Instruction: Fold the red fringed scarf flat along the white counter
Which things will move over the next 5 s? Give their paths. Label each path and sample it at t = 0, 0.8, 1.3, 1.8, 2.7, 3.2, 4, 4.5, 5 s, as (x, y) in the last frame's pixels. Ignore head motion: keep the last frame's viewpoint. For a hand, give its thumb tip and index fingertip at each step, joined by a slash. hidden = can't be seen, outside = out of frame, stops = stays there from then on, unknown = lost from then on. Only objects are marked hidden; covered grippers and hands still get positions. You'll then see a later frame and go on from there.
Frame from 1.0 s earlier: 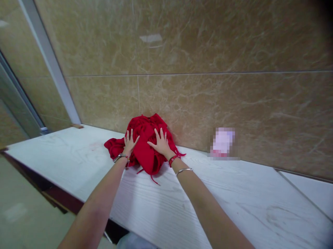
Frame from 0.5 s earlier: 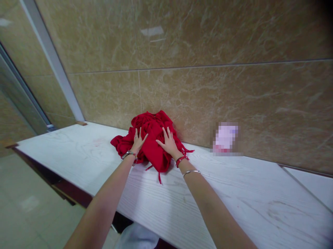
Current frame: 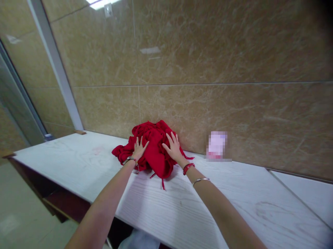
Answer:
red fringed scarf: hidden (159, 153) (193, 148) (204, 153) (223, 160) (244, 187) (211, 179) (215, 179) (194, 164)
right hand: (162, 145)/(166, 134) (165, 145)/(165, 145) (240, 129)/(239, 131) unknown

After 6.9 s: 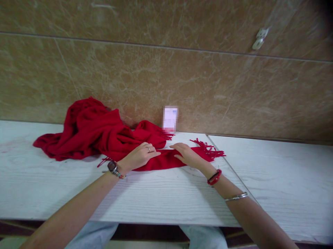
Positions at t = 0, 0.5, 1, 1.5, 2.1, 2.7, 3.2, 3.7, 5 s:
red fringed scarf: (145, 145) (145, 145) (146, 139) (151, 150) (155, 153) (155, 155) (155, 155) (154, 154) (150, 153)
left hand: (155, 155)/(161, 155) (148, 151)/(152, 142) (127, 135)/(136, 130) (154, 156)/(159, 155) (155, 150)/(159, 150) (159, 156)/(164, 152) (158, 157)/(161, 154) (162, 156)/(163, 151) (149, 141)/(151, 142)
right hand: (175, 155)/(170, 150) (183, 142)/(180, 142) (201, 137)/(196, 133) (202, 152)/(199, 154) (180, 149)/(177, 146) (177, 151)/(173, 150) (176, 151)/(173, 153) (174, 150)/(173, 152) (188, 152)/(186, 153)

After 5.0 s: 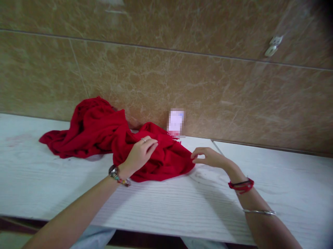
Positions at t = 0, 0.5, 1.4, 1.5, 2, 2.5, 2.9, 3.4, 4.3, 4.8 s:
red fringed scarf: (155, 156) (150, 150) (159, 158) (160, 159) (165, 163) (180, 167) (186, 167) hidden (190, 178) (184, 171)
left hand: (155, 143)/(157, 144) (171, 167)/(171, 166) (149, 136)/(150, 139) (154, 141)/(155, 144) (155, 144)/(157, 146) (155, 147)/(158, 147) (149, 139)/(150, 138) (145, 124)/(139, 126) (173, 158)/(175, 150) (170, 157)/(173, 150)
right hand: (193, 158)/(191, 159) (181, 156)/(176, 158) (204, 152)/(198, 143) (193, 156)/(189, 141) (183, 152)/(182, 154) (215, 132)/(213, 134) (208, 140)/(205, 141) (240, 131)/(241, 137) (190, 148)/(191, 141) unknown

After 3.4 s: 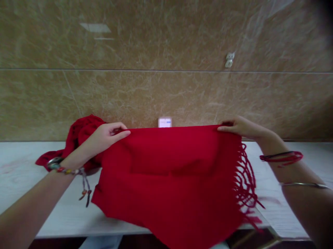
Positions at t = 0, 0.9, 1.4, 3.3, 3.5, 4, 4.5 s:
red fringed scarf: (169, 176) (177, 182) (171, 176) (166, 187) (176, 170) stops
left hand: (132, 135)/(129, 137) (166, 163)/(168, 155) (163, 162)/(166, 155) (162, 169)/(167, 162) (157, 165)/(160, 157) (163, 173)/(168, 166) (135, 153)/(133, 142)
right hand: (213, 130)/(216, 135) (181, 152)/(182, 145) unknown

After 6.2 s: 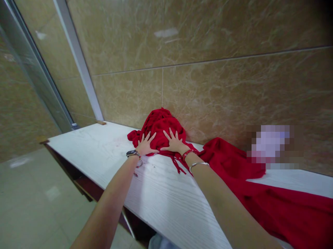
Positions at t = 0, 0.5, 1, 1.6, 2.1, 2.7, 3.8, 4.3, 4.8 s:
red fringed scarf: (250, 194) (250, 194) (276, 204) (293, 200) (265, 197) (270, 202) (266, 204) (271, 204) (269, 208)
left hand: (158, 151)/(155, 133) (160, 152)/(152, 130) (215, 170)/(215, 159) (226, 152)/(227, 150) (292, 215)/(300, 208) (304, 223)/(316, 228) (274, 188)/(273, 186) (293, 185)/(292, 180) (289, 180)/(285, 180)
right hand: (160, 149)/(163, 131) (175, 150)/(177, 131) (300, 219)/(280, 192) outside/(319, 194) outside/(313, 196) outside/(320, 189) (305, 192)/(297, 188) (328, 185)/(321, 184) (316, 186)/(305, 184)

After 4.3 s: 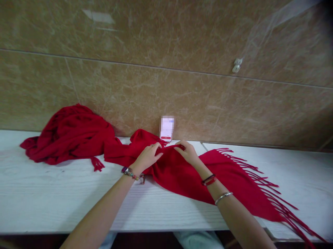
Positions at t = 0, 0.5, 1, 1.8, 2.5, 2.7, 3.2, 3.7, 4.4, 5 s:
red fringed scarf: (177, 169) (176, 172) (175, 174) (179, 174) (183, 165) (189, 160) (193, 168) stops
left hand: (162, 153)/(162, 150) (160, 151)/(160, 151) (161, 153)/(161, 153) (161, 153)/(161, 153) (145, 144)/(150, 140) (134, 138)/(140, 134) (152, 147)/(152, 148) (155, 147)/(156, 146) (150, 145)/(151, 145) (158, 152)/(159, 155)
right hand: (175, 148)/(174, 148) (171, 150)/(169, 151) (169, 153)/(165, 152) (170, 151)/(167, 152) (190, 138)/(188, 139) (198, 134)/(196, 135) (164, 161)/(161, 151) (170, 152)/(165, 150) (194, 135)/(193, 136) (163, 159)/(159, 149)

